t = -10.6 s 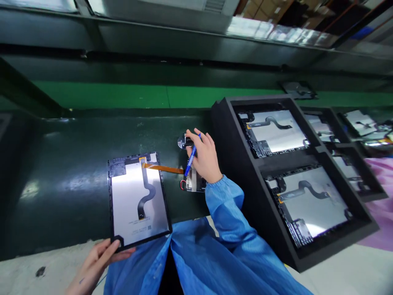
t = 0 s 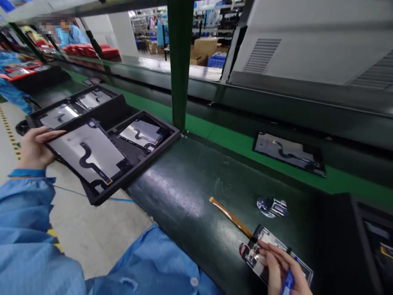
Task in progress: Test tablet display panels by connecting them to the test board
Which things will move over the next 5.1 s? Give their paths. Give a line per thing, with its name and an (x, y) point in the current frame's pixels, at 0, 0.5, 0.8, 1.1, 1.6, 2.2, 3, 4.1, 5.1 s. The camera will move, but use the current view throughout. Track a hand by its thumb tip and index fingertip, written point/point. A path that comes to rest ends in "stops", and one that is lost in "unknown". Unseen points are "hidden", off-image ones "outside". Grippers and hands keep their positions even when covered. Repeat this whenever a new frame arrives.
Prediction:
tablet display panel with black ribbon: (90, 157) (132, 165) (163, 170) (202, 201) (211, 199) (231, 201) (226, 196) (226, 197) (215, 195)
blue pen: (288, 281) (265, 270) (255, 246) (309, 288) (303, 280) (292, 267) (280, 267) (278, 267) (271, 278)
orange test flex cable: (231, 217) (228, 216) (227, 218) (289, 252) (272, 239) (250, 224) hidden hidden (246, 208)
right hand: (266, 249)/(268, 247) (250, 239)/(251, 228) (246, 230)/(243, 216) (274, 237)/(272, 233) (274, 240)/(270, 241) (261, 227)/(257, 228) (246, 228)/(245, 235) (244, 228)/(244, 234) (225, 223)/(234, 238)

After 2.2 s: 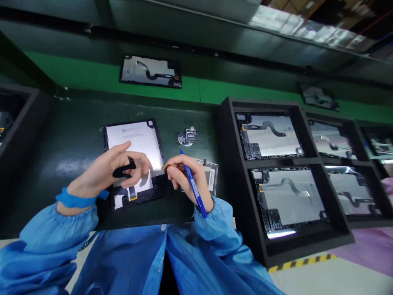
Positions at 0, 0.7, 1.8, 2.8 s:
blue pen: (193, 184) (187, 188) (187, 188) (179, 206)
orange test flex cable: (166, 166) hidden hidden (159, 154)
left hand: (138, 141)/(142, 174) (152, 171)/(153, 175) (154, 171)/(156, 175) (113, 180)/(104, 167)
right hand: (166, 167)/(167, 169) (156, 176)/(162, 180) (157, 177)/(162, 180) (136, 186)/(154, 190)

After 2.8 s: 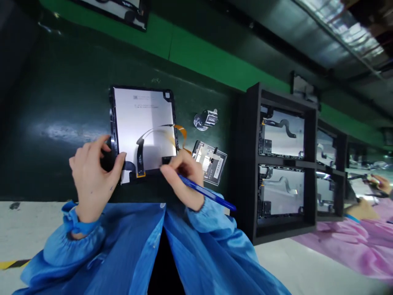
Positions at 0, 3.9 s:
tablet display panel with black ribbon: (144, 133) (156, 155)
blue pen: (206, 193) (177, 191)
left hand: (120, 153)/(109, 137) (123, 160)/(129, 165)
right hand: (158, 165)/(173, 171) (157, 177)/(185, 143)

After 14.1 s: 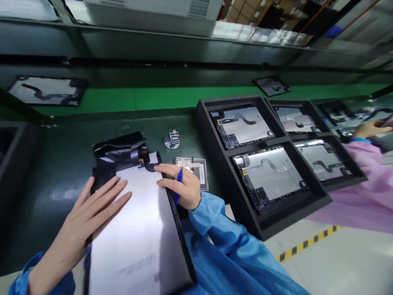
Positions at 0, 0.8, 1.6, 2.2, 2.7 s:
tablet display panel with black ribbon: (138, 234) (130, 193) (128, 191) (133, 194) (72, 225)
blue pen: (178, 185) (187, 175) (174, 183) (174, 151) (178, 151)
orange test flex cable: hidden (166, 169) (154, 176) (149, 171) (149, 171)
left hand: (104, 213)/(130, 196) (83, 190)/(112, 168) (143, 183)/(145, 190) (105, 197)/(98, 194) (17, 234)/(17, 228)
right hand: (164, 180)/(155, 182) (164, 173)/(165, 164) (156, 173)/(158, 171) (173, 143)/(168, 127) (169, 142)/(169, 124)

